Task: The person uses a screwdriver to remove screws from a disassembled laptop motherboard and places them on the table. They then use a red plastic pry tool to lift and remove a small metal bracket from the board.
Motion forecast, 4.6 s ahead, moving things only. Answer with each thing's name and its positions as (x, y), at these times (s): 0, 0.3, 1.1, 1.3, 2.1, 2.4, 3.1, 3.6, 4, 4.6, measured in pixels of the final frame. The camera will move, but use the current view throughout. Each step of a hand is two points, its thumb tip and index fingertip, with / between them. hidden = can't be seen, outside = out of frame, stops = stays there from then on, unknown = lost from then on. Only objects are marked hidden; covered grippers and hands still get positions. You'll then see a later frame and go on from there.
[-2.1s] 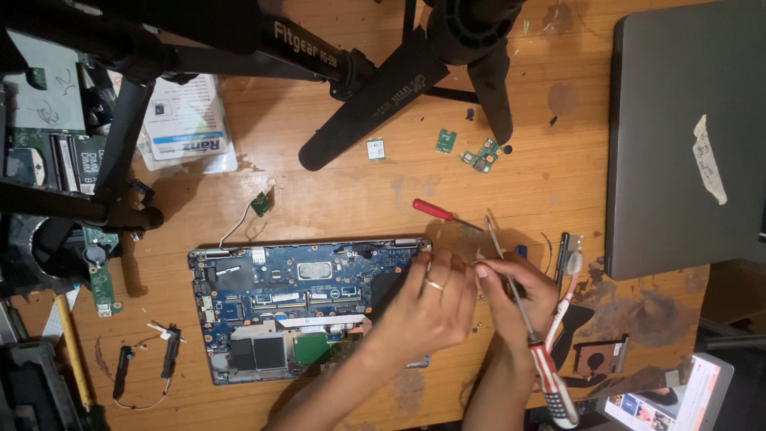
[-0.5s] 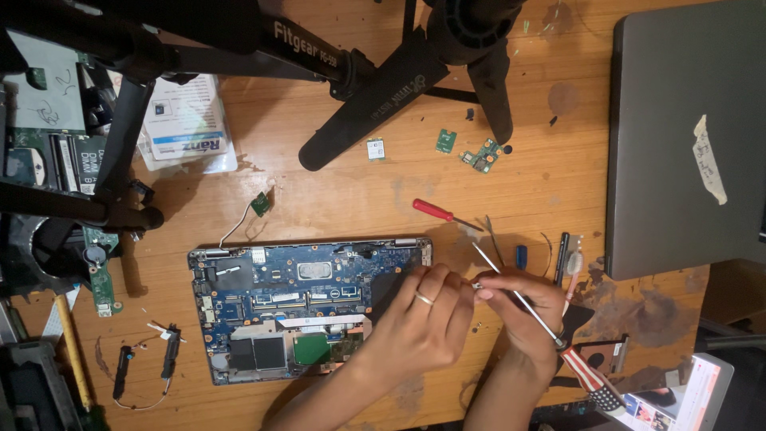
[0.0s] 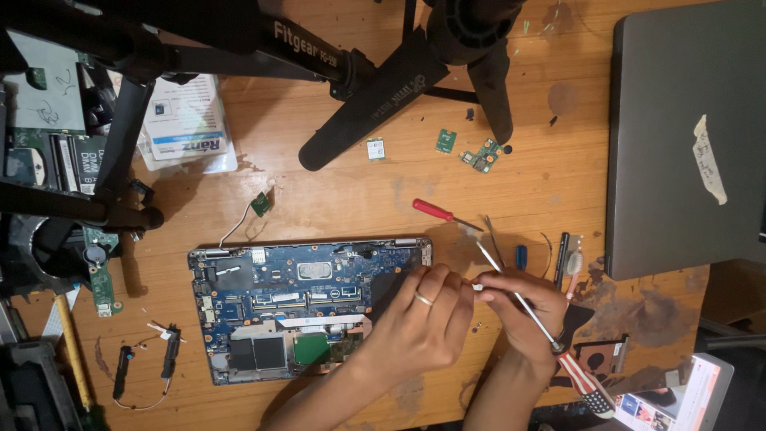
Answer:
screwdriver with stars-and-stripes handle: (567, 359) (558, 365) (507, 370) (476, 365) (472, 356) (475, 357) (486, 367) (503, 346) (493, 315) (481, 296)
small silver metal bracket: (476, 287) (475, 289) (426, 294) (406, 290) (368, 256) stops
left hand: (460, 301)/(458, 284) (458, 301)/(458, 283) (395, 318)/(402, 292) (387, 308)/(392, 285) (346, 269)/(354, 252) (353, 271)/(355, 251) stops
right hand: (486, 291)/(487, 278) (483, 293)/(485, 277) (443, 289)/(445, 287) (418, 289)/(419, 286) (413, 282)/(412, 274) (413, 284)/(413, 275) (445, 287)/(440, 285) (424, 278)/(422, 274) (409, 268)/(409, 264) (401, 262)/(402, 257)

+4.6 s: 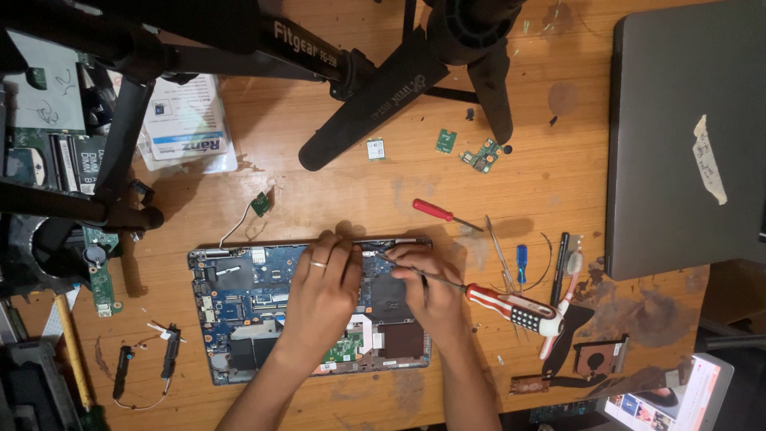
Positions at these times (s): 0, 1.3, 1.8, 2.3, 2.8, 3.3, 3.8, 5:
screwdriver with stars-and-stripes handle: (481, 296) (496, 280) (508, 276) (509, 277) (509, 277) (522, 288) (542, 309) (575, 240)
left hand: (350, 275)/(354, 247) (349, 276)/(354, 249) (348, 275)/(353, 247) (347, 274)/(354, 246) (348, 276)/(353, 248) (328, 281)/(341, 269) (384, 315)/(383, 301) (339, 357)/(334, 343)
right hand: (401, 262)/(402, 257) (409, 263)/(406, 262) (413, 262)/(413, 265) (414, 263)/(414, 266) (414, 264)/(415, 266) (420, 277)/(417, 274) (438, 318)/(431, 302) (566, 294)/(575, 288)

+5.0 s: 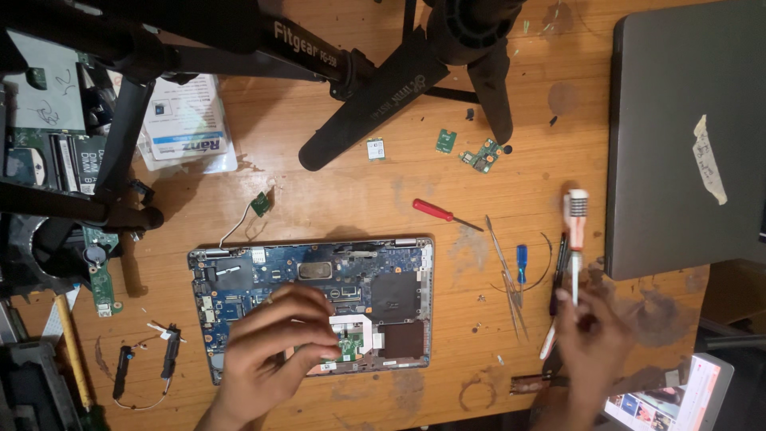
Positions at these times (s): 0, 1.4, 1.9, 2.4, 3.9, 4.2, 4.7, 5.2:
screwdriver with stars-and-stripes handle: (576, 239) (550, 227) stops
small red-handled screwdriver: (440, 213) (482, 360) (484, 385) (477, 401) (461, 296) (461, 295) (462, 289) (425, 276)
left hand: (339, 356)/(335, 343) (403, 369)/(402, 357) (404, 378)/(401, 367) (405, 384)/(404, 376) (365, 286)/(358, 264) (367, 285)/(364, 260) (366, 284)/(364, 260) (361, 286)/(363, 259)
right hand: (566, 294)/(576, 288) (471, 357)/(460, 351) (498, 383)/(455, 376) (449, 402)/(450, 383) (429, 303)/(440, 298) (428, 297)/(441, 293) (427, 288)/(438, 288) (409, 271)/(412, 264)

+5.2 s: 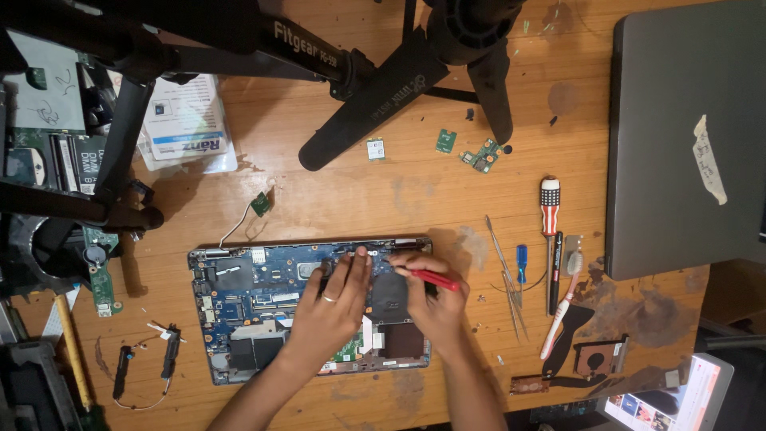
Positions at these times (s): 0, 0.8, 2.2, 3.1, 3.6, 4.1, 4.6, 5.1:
small red-handled screwdriver: (425, 275) (404, 269) hidden hidden hidden hidden hidden (400, 278)
right hand: (409, 270)/(411, 263) (391, 266)/(404, 249) (368, 272)/(389, 279) (377, 281)/(381, 275) (394, 289)/(395, 282) (392, 288)/(392, 280) (383, 275)/(388, 283) (382, 277)/(390, 266)

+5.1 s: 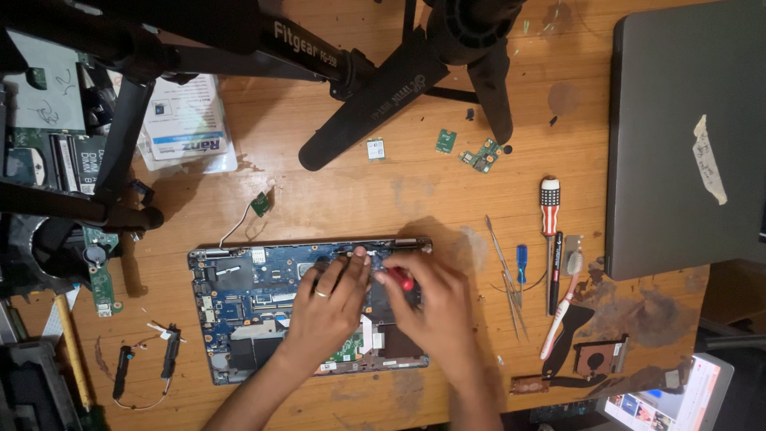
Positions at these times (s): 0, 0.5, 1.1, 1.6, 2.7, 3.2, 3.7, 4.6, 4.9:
small red-handled screwdriver: (399, 278) (431, 270) (393, 268) (389, 268) (379, 266) (390, 266) (403, 262) (428, 269) (420, 275)
left hand: (364, 285)/(363, 258) (351, 281)/(348, 259) (327, 266)/(329, 250) (328, 266)/(329, 250) (335, 264)/(335, 247) (331, 268)/(337, 251) (327, 267)/(349, 251) (325, 260)/(344, 248) (326, 285)/(329, 281)
right hand: (381, 276)/(389, 265) (411, 272)/(418, 258) (379, 263)/(379, 257) (379, 260)/(376, 254) (372, 262)/(375, 253) (376, 262)/(375, 255) (389, 261)/(388, 253) (407, 269)/(410, 258) (399, 281)/(397, 266)

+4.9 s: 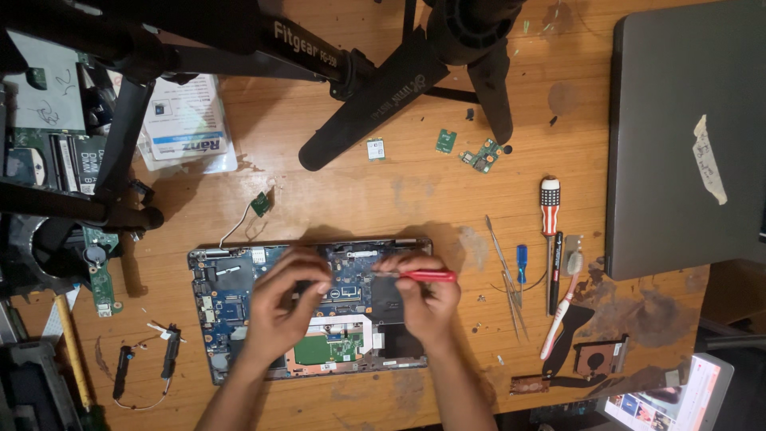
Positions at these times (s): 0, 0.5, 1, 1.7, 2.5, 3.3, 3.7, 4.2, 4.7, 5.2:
small red-handled screwdriver: (420, 275) (412, 292) (410, 313) (411, 287) (405, 296) (408, 294) (408, 293) (398, 263) (394, 257) (367, 275)
left hand: (327, 286)/(329, 282) (345, 297)/(344, 290) (344, 300)/(346, 295) (341, 298)/(350, 294) (342, 286)/(350, 278) (344, 302)/(355, 293) (335, 294)/(349, 294) (317, 264)/(328, 257) (322, 263)/(327, 256) (349, 272)/(348, 258)
right hand: (400, 282)/(398, 266) (392, 297)/(395, 285) (386, 309)/(391, 303) (395, 295)/(396, 283) (384, 290)/(389, 286) (391, 288)/(390, 291) (388, 292)/(392, 291) (382, 263)/(383, 256) (379, 260)/(381, 249) (349, 274)/(366, 265)

